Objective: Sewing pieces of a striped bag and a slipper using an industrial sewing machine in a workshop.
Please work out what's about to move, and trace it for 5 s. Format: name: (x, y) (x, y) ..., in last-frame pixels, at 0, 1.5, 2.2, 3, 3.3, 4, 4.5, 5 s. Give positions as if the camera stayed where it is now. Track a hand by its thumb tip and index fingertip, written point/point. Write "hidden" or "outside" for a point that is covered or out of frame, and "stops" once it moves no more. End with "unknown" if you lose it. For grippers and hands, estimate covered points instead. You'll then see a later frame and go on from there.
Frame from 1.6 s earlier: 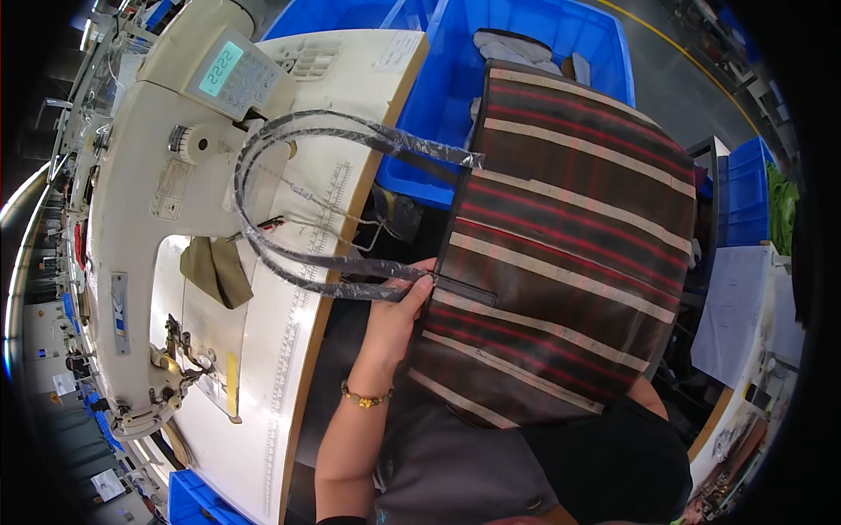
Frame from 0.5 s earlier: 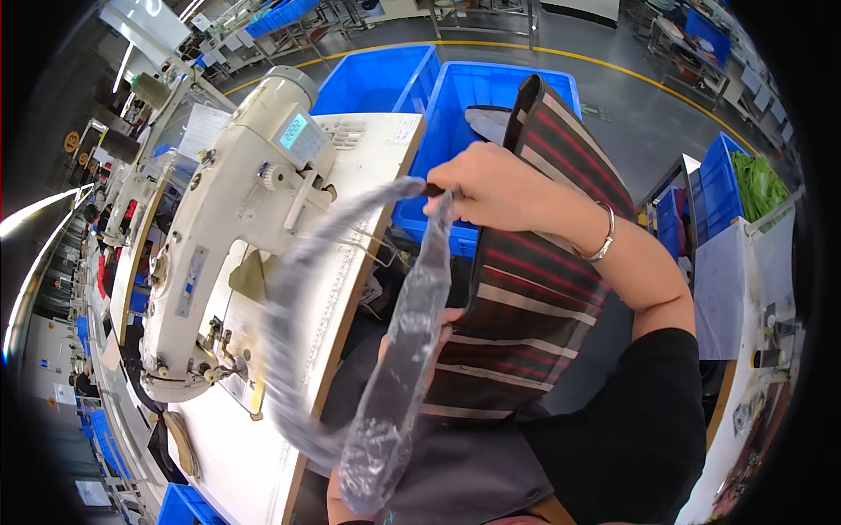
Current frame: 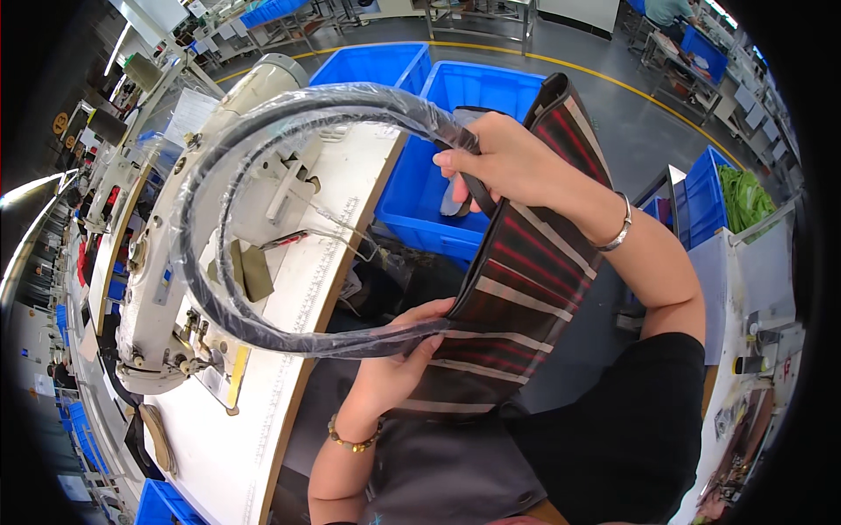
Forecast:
brown striped tote bag: (526, 262) (636, 259) (630, 261) (627, 256) (629, 252) (629, 242) (633, 222) (544, 78)
left hand: (440, 335)/(446, 300) (554, 421)/(577, 383) (542, 413)/(559, 382) (536, 410)/(554, 379) (533, 408)/(551, 377) (512, 365)/(521, 345) (507, 361)/(516, 343) (456, 347)/(465, 334)
right hand: (438, 160)/(455, 177) (759, 147)/(731, 192) (745, 143)/(717, 189) (751, 141)/(722, 180) (755, 137)/(727, 176) (769, 113)/(738, 147) unknown

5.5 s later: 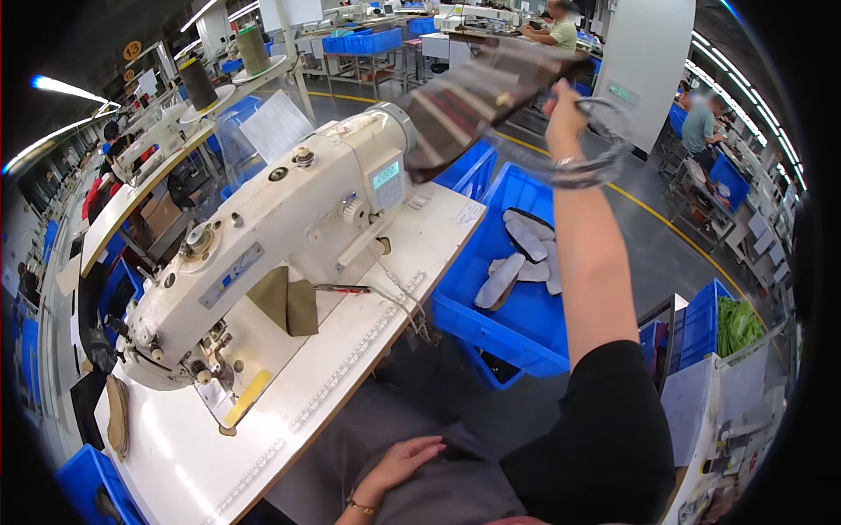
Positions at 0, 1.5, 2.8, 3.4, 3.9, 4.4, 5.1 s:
bunch of plaid fabric pieces: hidden outside hidden hidden (164, 501) (145, 524) (145, 524)
dark plaid oval fabric piece: hidden hidden hidden hidden (151, 509) (151, 502) (315, 496)
left hand: (435, 446)/(441, 437) outside unknown
right hand: (567, 77)/(562, 86) (312, 369)/(322, 365) (321, 345)/(338, 344) (313, 354)/(329, 353) (312, 361)/(328, 360) (272, 435)/(274, 427) (304, 493)/(303, 485)

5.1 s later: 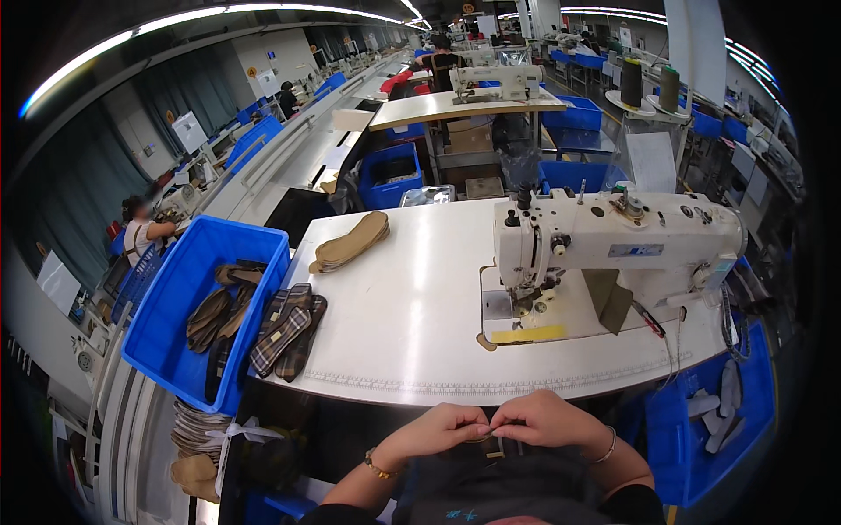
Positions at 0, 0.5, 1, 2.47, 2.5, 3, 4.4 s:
dark plaid oval fabric piece: (494, 444) (486, 429) (486, 450) (504, 416) (505, 415) (531, 414) (504, 408)
tan oval lining piece: (352, 240) (352, 240) (352, 240) (352, 240) (352, 240) (348, 239) (476, 335)
left hand: (484, 428)/(481, 437) (468, 402)/(467, 416) (503, 418)/(499, 432) (512, 426)/(507, 421) (512, 426)/(508, 420) (379, 247)/(379, 252) (506, 388)/(504, 404)
right hand: (497, 435)/(497, 428) (526, 430)/(533, 421) (514, 441)/(519, 434) (519, 413)/(519, 405) (521, 410)/(522, 403) (544, 392)/(555, 389) (519, 406)/(517, 393)

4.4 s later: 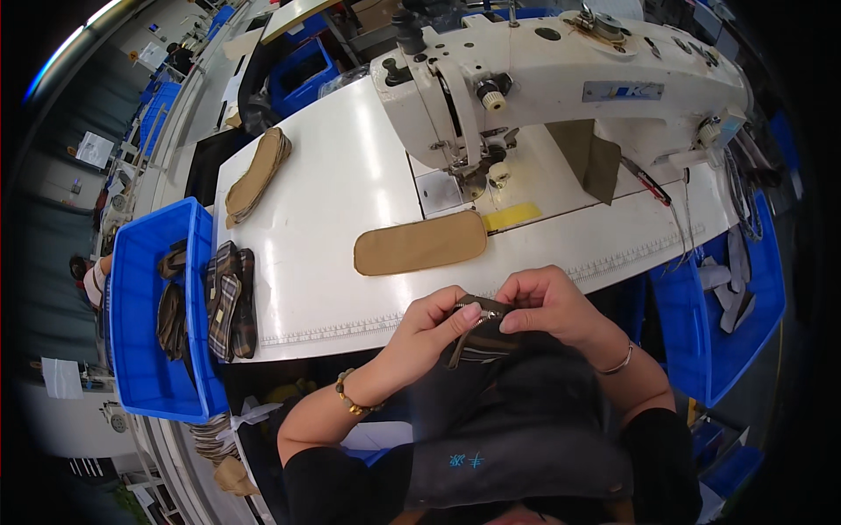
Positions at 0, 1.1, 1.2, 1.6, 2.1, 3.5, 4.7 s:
dark plaid oval fabric piece: (481, 335) (401, 257) (401, 255) (406, 248) (405, 247) (405, 250) (409, 224)
tan oval lining piece: (420, 244) (373, 235) (374, 232) (372, 225) (372, 225) (371, 232) (373, 209)
left hand: (478, 308)/(481, 325) (449, 210)/(442, 207) (450, 214)/(442, 210) (462, 201)/(452, 197) (462, 198)/(451, 196) (454, 209)/(446, 196) (439, 175)/(440, 161)
right hand: (499, 330)/(495, 311) (473, 272)/(467, 237) (478, 267)/(473, 238) (488, 250)/(477, 238) (480, 233)/(472, 224) (493, 251)/(477, 234) (495, 221)/(469, 201)

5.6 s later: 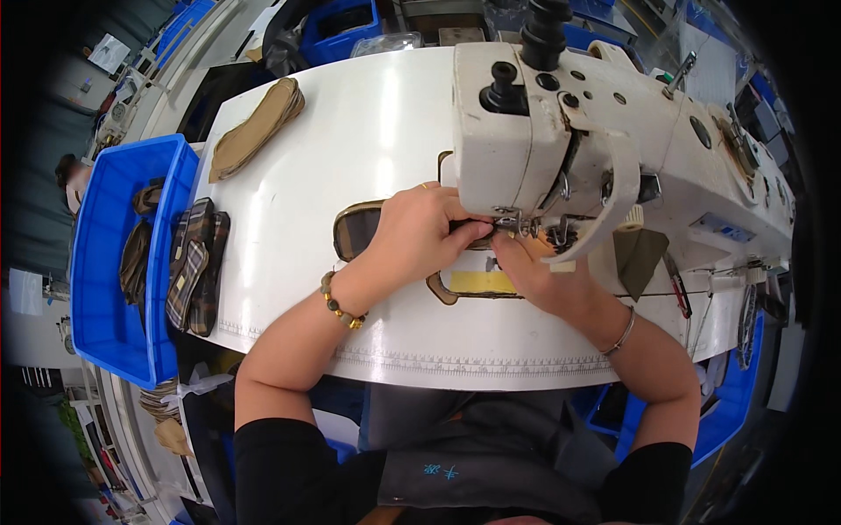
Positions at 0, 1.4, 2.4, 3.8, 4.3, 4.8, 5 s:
dark plaid oval fabric piece: (410, 232) (400, 239) (414, 280) (435, 304) (425, 309) (445, 312) (449, 313)
tan oval lining piece: (376, 207) (369, 214) hidden hidden (446, 332) hidden hidden
left hand: (480, 232)/(478, 223) (462, 247)/(472, 233) (455, 230)/(454, 216) (451, 230)/(454, 201) (450, 225)/(447, 209) (465, 244)/(463, 229) (454, 264)/(475, 249)
right hand: (511, 250)/(501, 239) (506, 284)/(490, 259) (499, 279)/(507, 277) (501, 290)/(510, 288) (479, 315)/(476, 304) (489, 330)/(493, 307) (488, 331)/(490, 300)

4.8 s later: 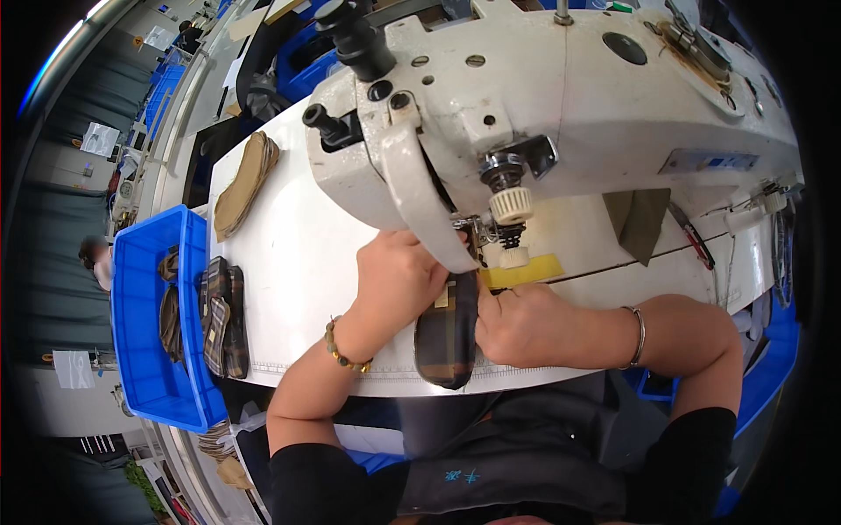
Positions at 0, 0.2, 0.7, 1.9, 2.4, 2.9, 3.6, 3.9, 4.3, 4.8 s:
dark plaid oval fabric piece: (445, 319) (450, 319) (449, 306) (443, 287) (451, 269) (445, 260) (450, 259) (447, 258) (446, 245) (447, 235)
left hand: (451, 248)/(445, 234) (444, 270)/(461, 251) (431, 261)/(455, 238) (453, 312)/(476, 281) (444, 264)/(461, 240) (440, 307)/(457, 267) (453, 311)/(473, 276) (453, 310)/(474, 274) (449, 278)/(467, 247) (448, 257)/(451, 236)
right hand: (495, 328)/(495, 304) (495, 329)/(490, 297) (494, 316)/(498, 299) (493, 347)/(490, 323) (490, 298)/(494, 288) (498, 310)/(490, 289) (493, 329)/(491, 304) (493, 327)/(491, 303) (492, 300)/(478, 275) (493, 292)/(474, 266)

